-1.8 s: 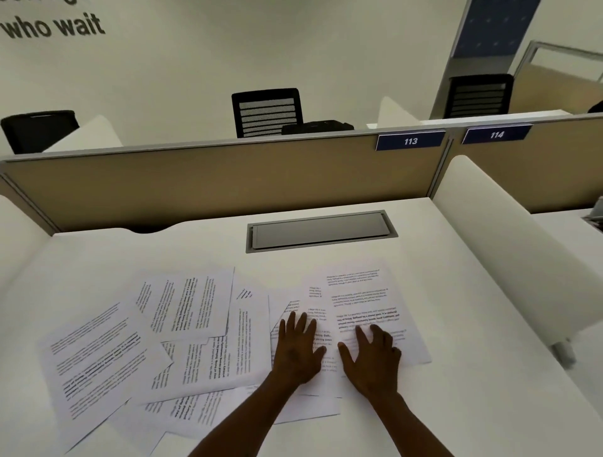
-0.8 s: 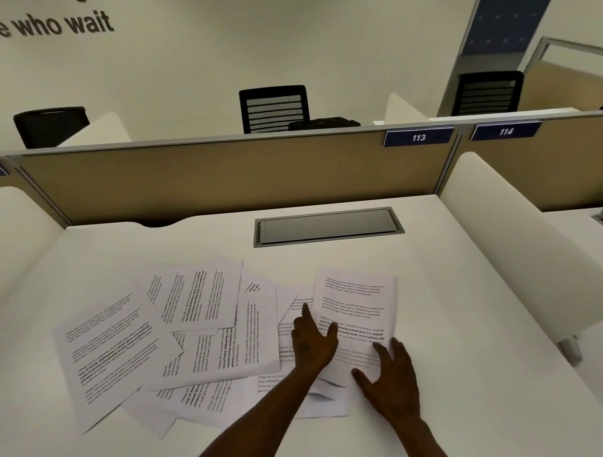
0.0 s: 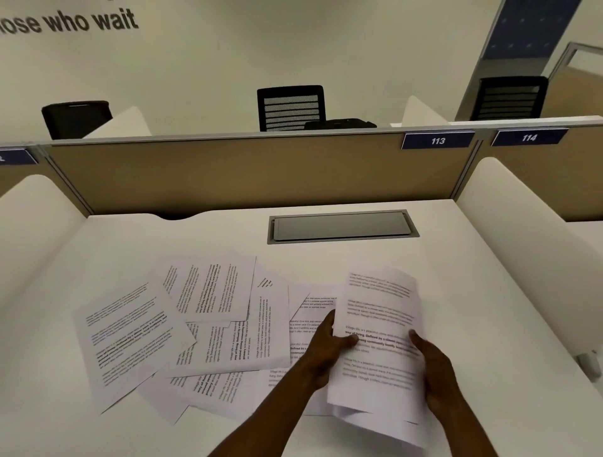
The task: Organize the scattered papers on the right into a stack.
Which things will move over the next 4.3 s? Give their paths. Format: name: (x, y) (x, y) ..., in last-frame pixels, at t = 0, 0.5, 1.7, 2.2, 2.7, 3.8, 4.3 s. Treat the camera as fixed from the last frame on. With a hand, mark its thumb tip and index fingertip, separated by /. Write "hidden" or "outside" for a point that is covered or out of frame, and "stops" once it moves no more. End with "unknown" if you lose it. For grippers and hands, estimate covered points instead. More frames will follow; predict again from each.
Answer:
stack of printed white papers: (379, 349) (361, 365) (362, 376) (339, 383) (321, 384) (280, 445) (280, 445)
printed white paper sheet: (301, 344) (295, 352) (322, 321) hidden hidden hidden hidden
printed white paper sheet: (236, 337) (236, 337) (236, 337) (236, 337) (233, 339) (313, 332) (349, 355)
left hand: (360, 340)/(354, 314) (309, 350)/(287, 320) (343, 351)/(315, 325) (321, 336)/(304, 325) (286, 354)/(264, 329) (318, 384)/(320, 364) (324, 407)/(324, 386)
right hand: (406, 335)/(410, 338) (401, 366)/(407, 343) (393, 354)/(407, 342) (384, 358)/(397, 333) (381, 360)/(391, 325) (370, 335)/(376, 321) (397, 378)/(404, 372)

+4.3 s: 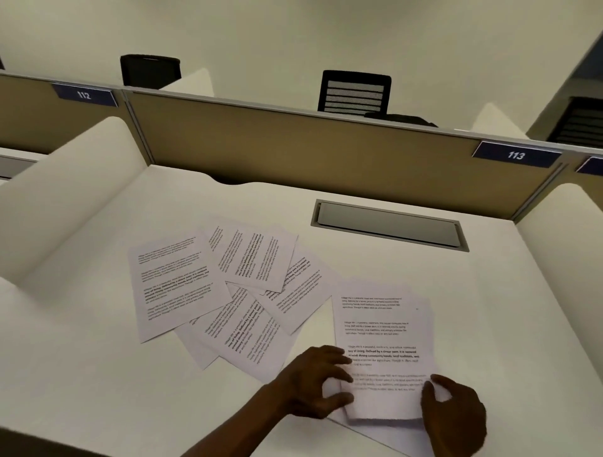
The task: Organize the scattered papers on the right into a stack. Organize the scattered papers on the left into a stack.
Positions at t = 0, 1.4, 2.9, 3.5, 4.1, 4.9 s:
stack of printed white papers: (391, 429) (391, 429) (390, 353) (373, 332) stops
printed white paper sheet: (297, 285) (298, 279) (389, 339) hidden hidden hidden
bunch of printed white papers: (177, 283) (177, 283) (177, 283) (180, 282) (202, 295) (241, 296)
left hand: (350, 393)/(351, 373) (305, 310)/(309, 297) (340, 397)/(344, 370) (213, 320)/(191, 303) (201, 332)/(184, 322) (222, 322)/(206, 310)
right hand: (424, 386)/(433, 382) (334, 360)/(348, 339) (415, 383)/(444, 360) (302, 326)/(312, 291) (246, 339)/(254, 314) (259, 301)/(286, 277)

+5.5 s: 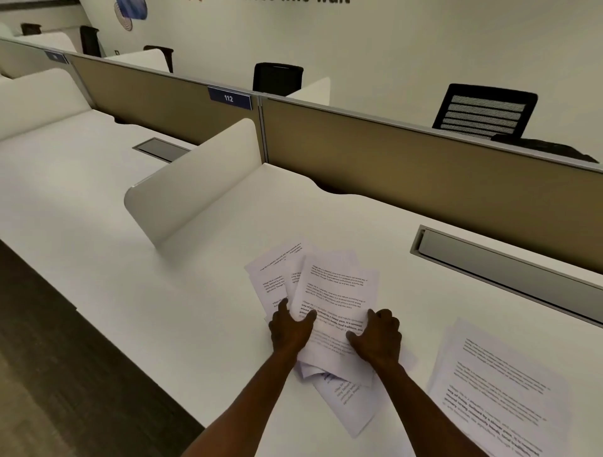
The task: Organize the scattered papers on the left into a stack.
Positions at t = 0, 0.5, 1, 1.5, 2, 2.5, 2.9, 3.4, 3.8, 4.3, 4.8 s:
stack of printed white papers: (492, 400) (492, 400) (492, 400) (492, 400) (492, 400) (492, 400) (492, 400) (492, 400) outside (541, 454) (543, 453)
bunch of printed white papers: (333, 316) (338, 317) (364, 334) (350, 331) (326, 334) (333, 339) (416, 348) (502, 429) (503, 435) (505, 431) (508, 428)
left hand: (315, 310)/(288, 299) (324, 313)/(318, 296) (342, 335)/(331, 305) (330, 358)/(314, 331) (315, 347)/(275, 330) (312, 342)/(279, 329) (366, 344)/(350, 317) (458, 416)/(433, 367) (459, 426)/(436, 372) (461, 434)/(430, 379) (463, 442)/(435, 384)
right hand: (346, 330)/(369, 315) (351, 331)/(370, 311) (397, 335)/(397, 327) (388, 324)/(390, 324) (357, 334)/(375, 316) (368, 348)/(366, 327) (447, 383)/(457, 352) outside/(580, 453) outside/(577, 456) outside/(578, 450) outside/(570, 447)

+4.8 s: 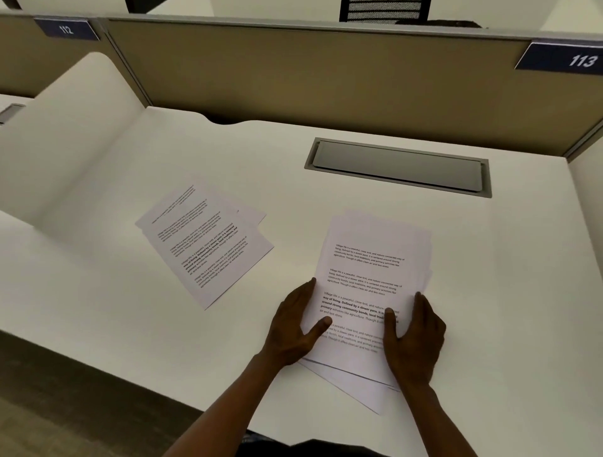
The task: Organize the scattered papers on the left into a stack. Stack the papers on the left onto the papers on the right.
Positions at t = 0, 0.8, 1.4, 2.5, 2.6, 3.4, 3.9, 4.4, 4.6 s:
stack of printed white papers: (366, 306) (370, 310) (357, 311) (301, 271) stops
bunch of printed white papers: (367, 297) (369, 299) (363, 300) (312, 272) stops
few printed white paper sheets: (205, 242) (205, 242) (205, 242) (212, 234) (213, 235) (218, 234) (222, 232) (221, 241) (225, 246)
left hand: (329, 318)/(311, 279) (329, 321)/(311, 280) (326, 317)/(308, 276) (209, 292)/(196, 274) (207, 291)/(195, 273) (188, 259)/(171, 240) (186, 250)/(175, 239) (179, 257)/(159, 242) (170, 246)/(152, 240)
right hand: (391, 313)/(420, 297) (387, 313)/(419, 295) (381, 313)/(415, 290) (210, 272)/(241, 238) (207, 263)/(241, 231) (216, 217)/(231, 198) (208, 211)/(238, 196) (220, 239)/(225, 229) (222, 256)/(233, 241)

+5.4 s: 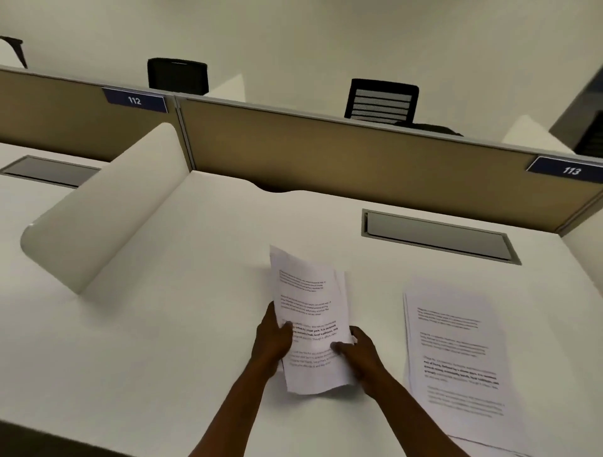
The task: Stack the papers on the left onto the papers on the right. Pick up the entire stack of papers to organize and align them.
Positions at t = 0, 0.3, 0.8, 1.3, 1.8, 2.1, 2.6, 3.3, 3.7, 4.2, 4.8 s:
stack of printed white papers: (457, 367) (457, 367) (457, 367) (471, 372) (473, 373) (476, 373) (472, 377) (514, 386) (460, 343) (436, 303) (439, 308)
few printed white paper sheets: (313, 322) (331, 318) (435, 334) (477, 362) hidden hidden hidden hidden hidden hidden hidden
left hand: (293, 320)/(288, 302) (319, 316)/(318, 299) (390, 328)/(389, 324) (447, 359)/(415, 333) (444, 343)/(411, 338) (460, 357)/(431, 339) (448, 341)/(430, 319) (493, 373)/(509, 349) (424, 333)/(420, 306) (396, 291)/(371, 263) (392, 296)/(368, 263)
right hand: (331, 346)/(337, 331) (361, 329)/(365, 327) (458, 351)/(473, 327) (493, 377)/(515, 361) (477, 372)/(519, 365) (476, 374)/(520, 365) (467, 380)/(512, 371) (506, 367)/(520, 368) (487, 354)/(490, 334) (454, 316)/(462, 298) (463, 319)/(481, 295)

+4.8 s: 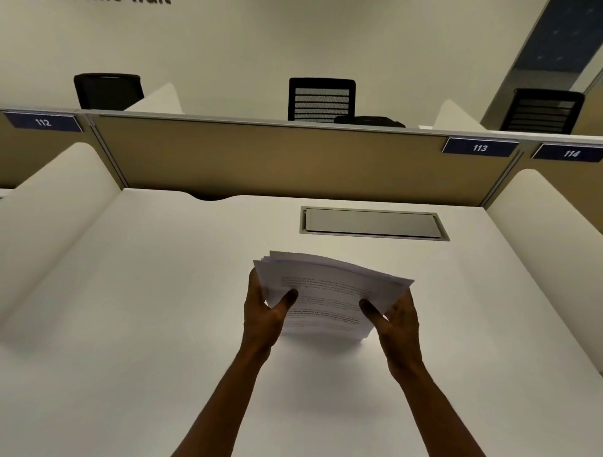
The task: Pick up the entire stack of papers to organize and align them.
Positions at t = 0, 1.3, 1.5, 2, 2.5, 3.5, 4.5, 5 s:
stack of printed white papers: (328, 297) (325, 301) (327, 310) (318, 307) (321, 299) (317, 313) (326, 302) (324, 283)
left hand: (297, 291)/(274, 262) (292, 299)/(265, 272) (289, 270)/(270, 223) (287, 281)/(285, 283) (269, 290)/(267, 276) (270, 299)/(265, 291) (274, 274)/(236, 233) (291, 259)/(298, 260)
right hand: (362, 303)/(378, 277) (358, 313)/(359, 303) (364, 312)/(359, 307) (368, 303)/(368, 296) (366, 308)/(368, 293) (358, 317)/(363, 305) (369, 305)/(370, 294) (375, 280)/(376, 265)

